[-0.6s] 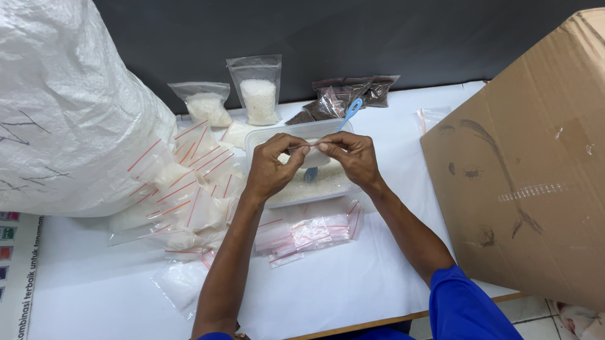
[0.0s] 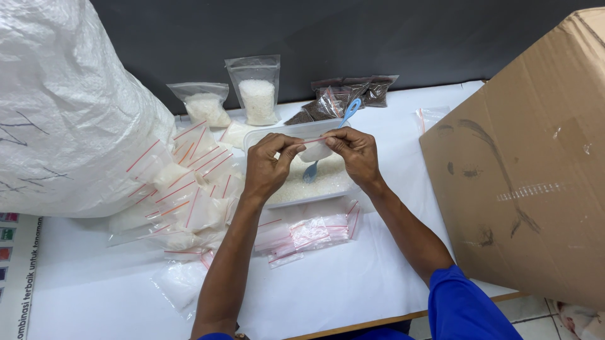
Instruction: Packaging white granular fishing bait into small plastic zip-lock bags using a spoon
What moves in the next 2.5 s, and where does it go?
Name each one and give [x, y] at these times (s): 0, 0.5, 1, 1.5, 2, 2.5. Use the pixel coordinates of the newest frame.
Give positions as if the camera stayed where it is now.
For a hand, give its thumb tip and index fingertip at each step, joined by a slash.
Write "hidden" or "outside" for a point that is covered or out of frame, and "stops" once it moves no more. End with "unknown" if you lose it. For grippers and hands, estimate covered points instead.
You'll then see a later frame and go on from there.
small zip-lock bag with white granules: [315, 150] [309, 148] [310, 149] [311, 147] [310, 152] [307, 137]
left hand: [302, 141]/[303, 143] [297, 139]/[301, 140] [297, 141]/[298, 145] [296, 141]/[297, 143] [294, 138]/[296, 143] [303, 145]/[292, 132]
right hand: [326, 138]/[322, 136] [326, 135]/[318, 134] [324, 137]/[319, 134] [323, 136]/[319, 132] [321, 139]/[317, 135] [315, 150]/[317, 143]

